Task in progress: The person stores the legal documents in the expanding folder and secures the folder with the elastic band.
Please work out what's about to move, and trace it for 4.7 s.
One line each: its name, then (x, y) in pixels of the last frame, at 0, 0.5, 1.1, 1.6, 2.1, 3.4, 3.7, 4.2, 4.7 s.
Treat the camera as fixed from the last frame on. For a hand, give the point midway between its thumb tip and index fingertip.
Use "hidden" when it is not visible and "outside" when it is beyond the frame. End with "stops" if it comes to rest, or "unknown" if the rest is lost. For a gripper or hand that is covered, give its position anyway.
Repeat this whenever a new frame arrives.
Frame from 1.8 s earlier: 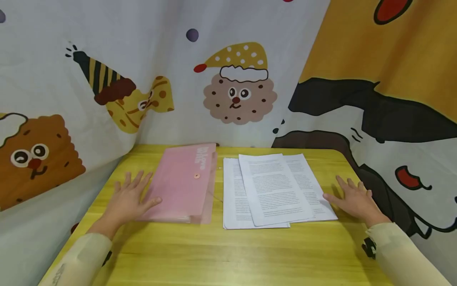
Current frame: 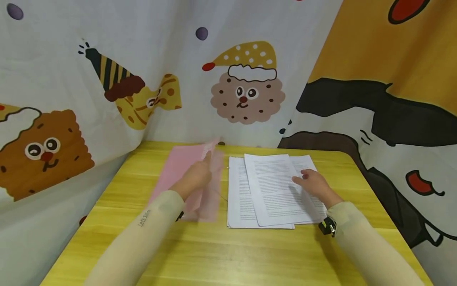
pink expanding folder: (189, 181) (193, 185) stops
white printed document: (277, 189) (276, 189) (272, 188) (278, 198) (288, 186) (260, 180) (256, 190) (242, 181) (228, 184)
left hand: (209, 160) (208, 162) (204, 167) (202, 169) (204, 164) (205, 163) (205, 162) (208, 163) (211, 163)
right hand: (300, 176) (300, 175) (291, 176) (291, 185) (304, 175) (276, 170) (270, 176) (259, 171) (244, 174)

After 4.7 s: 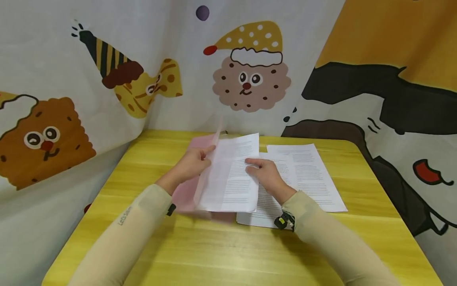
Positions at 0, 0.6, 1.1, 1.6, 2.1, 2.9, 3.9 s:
pink expanding folder: (199, 176) (202, 175) (202, 176) (207, 176) (206, 178) (207, 181) (204, 177)
white printed document: (231, 174) (229, 177) (220, 176) (222, 178) (221, 179) (224, 185) (214, 172)
white printed document: (270, 195) (270, 195) (270, 195) (270, 195) (270, 195) (274, 190) (288, 189)
left hand: (213, 153) (214, 154) (216, 155) (216, 156) (215, 156) (220, 165) (204, 150)
right hand: (247, 164) (250, 171) (236, 171) (238, 168) (290, 169) (296, 176) (306, 181)

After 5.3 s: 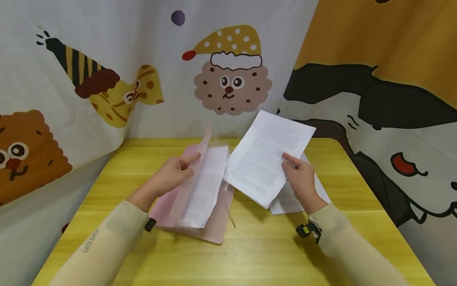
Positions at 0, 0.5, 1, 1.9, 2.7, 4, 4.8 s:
pink expanding folder: (191, 189) (192, 187) (190, 184) (202, 188) (201, 187) (199, 187) (201, 193)
white printed document: (206, 187) (209, 186) (205, 180) (215, 185) (215, 186) (208, 184) (210, 191)
white printed document: (268, 158) (242, 189) (236, 185) (234, 188) hidden hidden hidden
white printed document: (297, 192) (297, 192) (297, 192) (297, 192) (286, 177) (296, 189) (295, 151)
left hand: (197, 162) (202, 162) (197, 161) (207, 161) (207, 162) (196, 160) (202, 166)
right hand: (285, 158) (258, 180) (252, 178) (234, 178) (311, 168) (309, 181) (309, 158)

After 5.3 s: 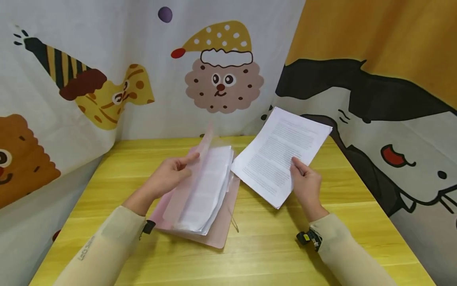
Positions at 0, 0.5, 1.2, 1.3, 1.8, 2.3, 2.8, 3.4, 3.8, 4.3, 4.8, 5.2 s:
pink expanding folder: (194, 191) (194, 191) (200, 188) (201, 189) (207, 188) (210, 186) stops
white printed document: (204, 189) (205, 189) (218, 187) (219, 187) (223, 186) (225, 185) hidden hidden hidden hidden hidden hidden
white printed document: (281, 156) (276, 158) (245, 185) (243, 185) (240, 188) hidden hidden hidden hidden hidden hidden hidden
left hand: (196, 164) (196, 164) (210, 163) (212, 162) (215, 161) (217, 161) (227, 171) (224, 195) stops
right hand: (294, 162) (287, 165) (249, 182) (243, 181) (239, 182) (241, 177) (267, 170) (256, 173) (246, 166) (242, 180) (256, 174) (257, 178)

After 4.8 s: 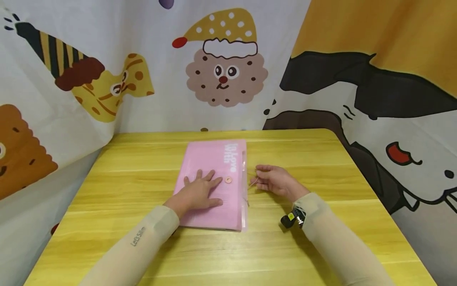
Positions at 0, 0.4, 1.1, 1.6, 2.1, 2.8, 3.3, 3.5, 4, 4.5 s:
right hand: (258, 170) (259, 174) (255, 168) (250, 176) (252, 176) (268, 168) (251, 180) (250, 175) (244, 179) unknown

